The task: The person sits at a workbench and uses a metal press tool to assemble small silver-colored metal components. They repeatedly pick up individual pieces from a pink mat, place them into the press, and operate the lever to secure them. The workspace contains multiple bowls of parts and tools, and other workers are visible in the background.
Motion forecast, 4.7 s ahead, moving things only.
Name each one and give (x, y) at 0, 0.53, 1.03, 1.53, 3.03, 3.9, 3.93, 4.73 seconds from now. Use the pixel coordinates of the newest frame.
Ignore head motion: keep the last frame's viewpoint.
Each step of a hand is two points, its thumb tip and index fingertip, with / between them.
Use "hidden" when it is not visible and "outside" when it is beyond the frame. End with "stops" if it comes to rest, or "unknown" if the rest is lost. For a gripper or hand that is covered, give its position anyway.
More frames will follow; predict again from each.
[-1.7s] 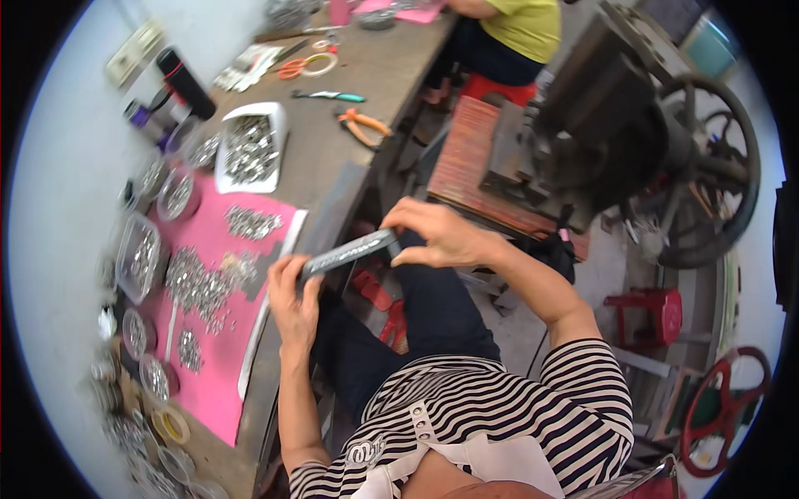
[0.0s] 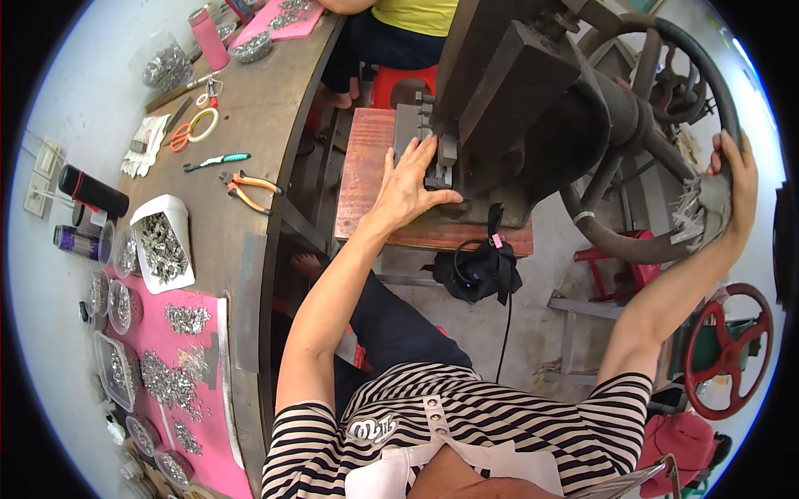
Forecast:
hinged metal jig: (431, 140) (431, 138) (432, 131) (454, 161) (250, 395) stops
black press handwheel: (649, 135) (653, 137) (648, 148) (639, 168) stops
silver metal link strip: hidden hidden hidden hidden (240, 393) (227, 384) (222, 378) (208, 344)
left hand: (460, 204)/(431, 140) (460, 201)/(430, 138) (409, 122)/(410, 93) (434, 182)/(427, 166) (254, 460)/(243, 453) (255, 414)/(231, 418) stops
right hand: (722, 138)/(717, 141) (716, 126)/(716, 125) unknown

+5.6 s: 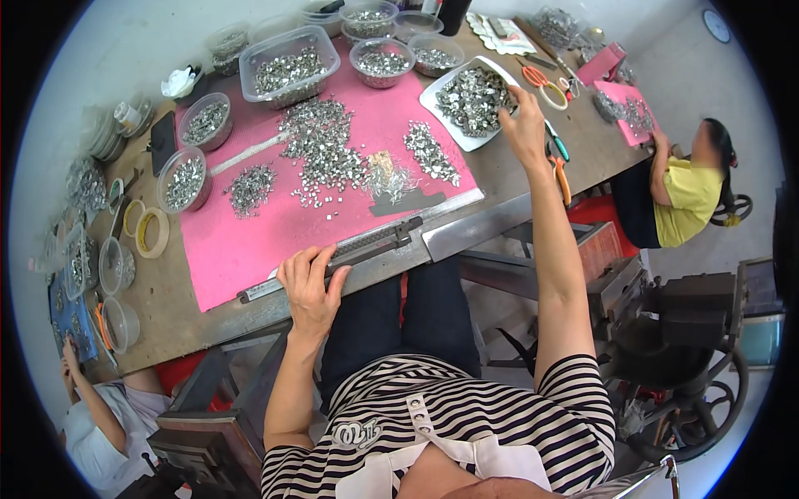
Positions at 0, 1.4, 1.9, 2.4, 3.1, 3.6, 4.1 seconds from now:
hinged metal jig: (350, 254) (331, 262) (334, 259) (356, 247) stops
left hand: (345, 269)/(330, 248) (344, 275)/(325, 249) (342, 271)/(328, 245) (410, 161)/(410, 129) (395, 165)/(395, 158) (395, 167)/(393, 163) (390, 208)/(392, 204)
right hand: (501, 107)/(506, 91) (396, 233)/(399, 228) (396, 233)/(399, 227) (423, 159)/(422, 135) (433, 177)/(427, 166) (436, 182)/(432, 176) (424, 179)/(424, 175)

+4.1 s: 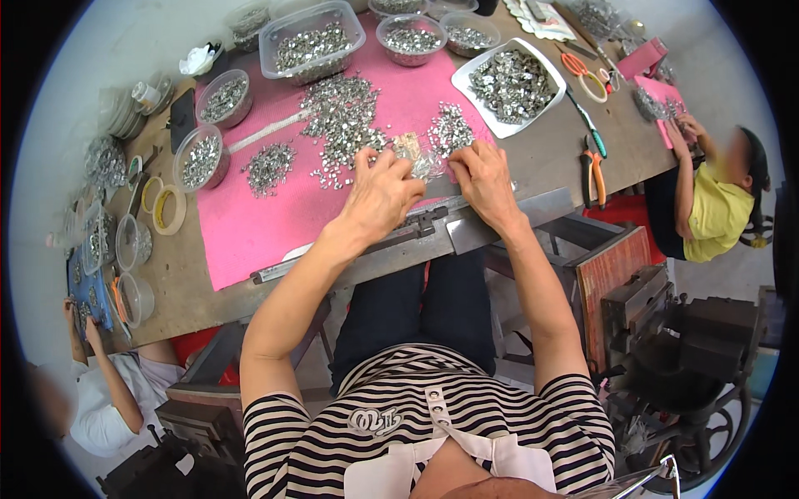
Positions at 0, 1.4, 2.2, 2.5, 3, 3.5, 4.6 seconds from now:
round clear bowl of metal parts: (200, 160) (200, 160) (200, 160) (200, 160) (200, 160) (200, 160) (223, 161)
left hand: (416, 193)/(419, 188) (395, 223)/(393, 218) (437, 162)/(431, 157) (433, 161)/(432, 155) (360, 216)/(358, 210) (303, 196)/(281, 170) (195, 179)/(202, 163)
right hand: (455, 164)/(455, 160) (417, 222)/(419, 217) (464, 172)/(464, 167) (454, 186)/(457, 183) (408, 227)/(408, 221) (416, 219)/(414, 209) (407, 198)/(402, 190)

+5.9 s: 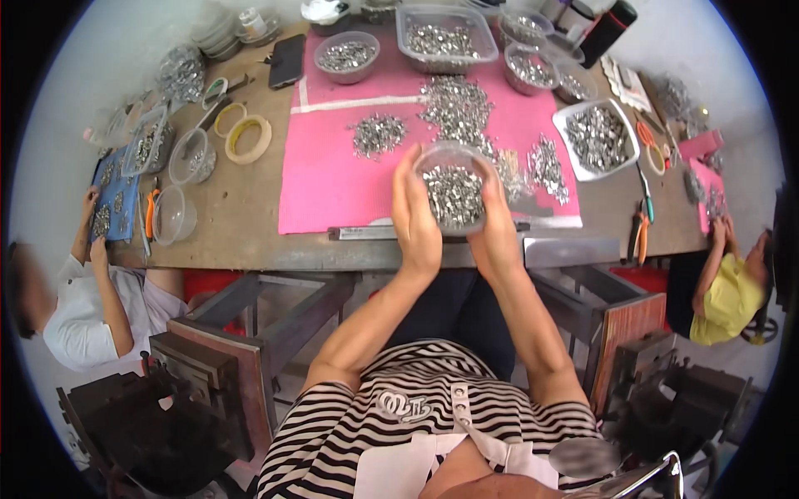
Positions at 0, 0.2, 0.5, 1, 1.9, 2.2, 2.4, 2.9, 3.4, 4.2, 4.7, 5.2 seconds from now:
round clear bowl of metal parts: (452, 190) (453, 184) (455, 199) (468, 147) (463, 141) (455, 144) (459, 141) (442, 131) (315, 96) (319, 105) stops
left hand: (413, 186)/(421, 156) (415, 174)/(418, 146) (415, 207)/(417, 172) (429, 191)/(399, 125) (441, 208)/(411, 131) (442, 208)/(410, 129) (441, 205)/(409, 127) (440, 178)/(405, 99) (324, 118)/(305, 115) (357, 165)/(342, 138) (439, 188)/(441, 135) (418, 192)/(415, 185)
right hand: (494, 185)/(477, 162) (497, 184)/(477, 161) (493, 174)/(474, 152) (502, 129)/(488, 111) (488, 125)/(481, 106) (479, 126)/(472, 107) (489, 122)/(482, 105) (482, 109)/(451, 106) (443, 121)/(441, 105) (467, 187)/(467, 180) (461, 184)/(465, 180) (459, 197)/(453, 190)

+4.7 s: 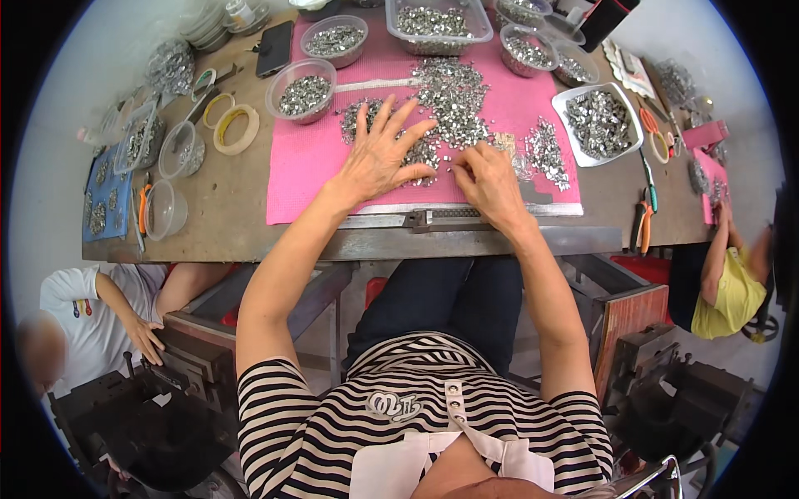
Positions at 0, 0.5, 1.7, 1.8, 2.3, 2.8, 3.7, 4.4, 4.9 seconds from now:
left hand: (431, 174)/(431, 119) (409, 178)/(405, 172) (433, 216)/(431, 208) (433, 218)/(431, 209) (424, 207)/(430, 200) (390, 193)/(390, 186) (405, 185)/(400, 181) stops
right hand: (454, 169)/(458, 165) (452, 183)/(445, 176) (445, 178)/(448, 174) (447, 180)/(450, 175) (451, 215)/(453, 210) (452, 215)/(451, 209) (454, 217)/(456, 212) (454, 188)/(439, 178) (462, 182)/(460, 177)

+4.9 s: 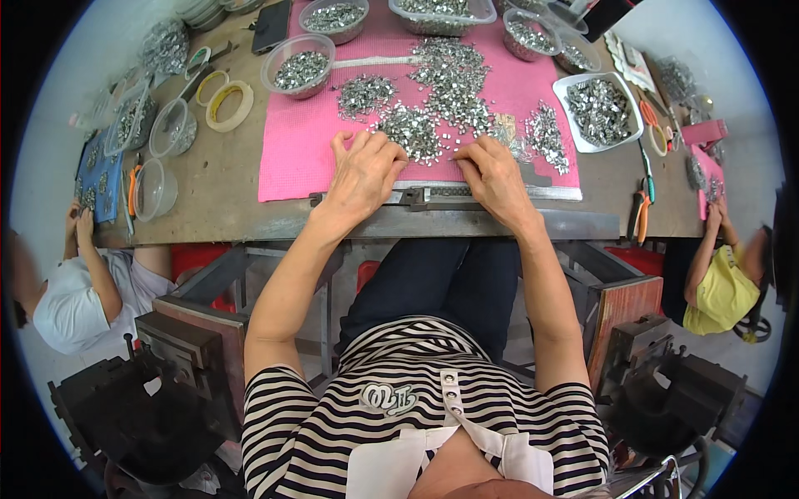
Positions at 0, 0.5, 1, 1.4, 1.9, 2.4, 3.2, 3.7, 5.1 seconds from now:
left hand: (399, 162)/(399, 158) (400, 164)/(398, 159) (402, 164)/(398, 162) (410, 170)/(410, 166) (450, 194)/(448, 189) (437, 189)/(437, 183) (419, 172)/(416, 167) (417, 163)/(417, 158) (447, 183)/(447, 180)
right hand: (460, 162)/(459, 157) (457, 167)/(459, 163) (459, 194)/(461, 190) (439, 160)/(440, 155) (437, 160)/(437, 154) (451, 171)/(457, 165) (451, 161)/(454, 157) (467, 175)/(471, 171) (481, 181)/(483, 176)

